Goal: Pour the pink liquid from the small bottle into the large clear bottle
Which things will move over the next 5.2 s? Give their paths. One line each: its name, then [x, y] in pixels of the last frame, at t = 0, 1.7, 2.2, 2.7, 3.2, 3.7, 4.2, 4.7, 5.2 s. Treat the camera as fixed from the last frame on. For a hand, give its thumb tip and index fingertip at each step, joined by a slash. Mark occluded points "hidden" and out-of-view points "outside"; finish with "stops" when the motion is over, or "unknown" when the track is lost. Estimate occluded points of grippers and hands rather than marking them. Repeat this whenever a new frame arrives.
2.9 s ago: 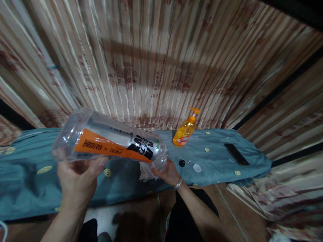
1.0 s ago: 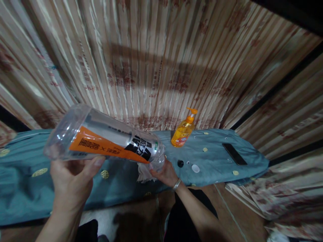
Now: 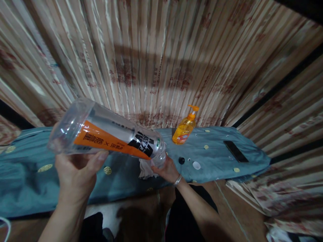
large clear bottle with orange label: [110, 133] hidden hidden [116, 131] [118, 129] [119, 125] [119, 123] stops

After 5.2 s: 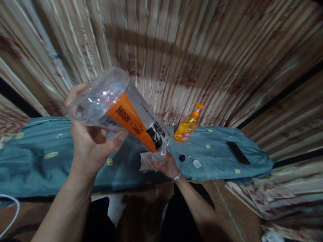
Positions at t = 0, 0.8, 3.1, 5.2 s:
large clear bottle with orange label: [125, 112] [127, 108] [115, 136] [120, 139]
left hand: [133, 137]/[101, 95] [135, 143]/[96, 87] [105, 147]/[92, 133] [124, 156]/[115, 146]

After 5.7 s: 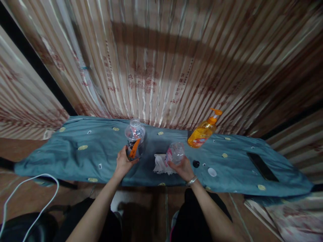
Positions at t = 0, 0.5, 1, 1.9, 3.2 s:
small clear bottle with pink label: [175, 155] [175, 155] [172, 153] [168, 153] [165, 159]
white tissue: [163, 164] [163, 164] [163, 164] [181, 152] [173, 141]
left hand: [137, 158]/[128, 147] [163, 175]/[156, 154] [176, 164]/[169, 147] [172, 164]/[164, 147] [171, 155]/[169, 149]
right hand: [168, 161]/[170, 156] [168, 162]/[171, 148] unknown

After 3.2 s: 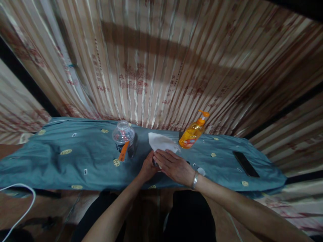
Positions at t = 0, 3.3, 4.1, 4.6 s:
small clear bottle with pink label: [156, 161] [150, 153] [155, 154] hidden
white tissue: [163, 143] [159, 163] [164, 149] [151, 154]
left hand: [161, 158]/[160, 151] [155, 159]/[147, 148] [158, 163]/[153, 150] unknown
right hand: [160, 168]/[152, 159] [163, 153]/[153, 154] [166, 154]/[162, 145] [148, 144]/[150, 155]

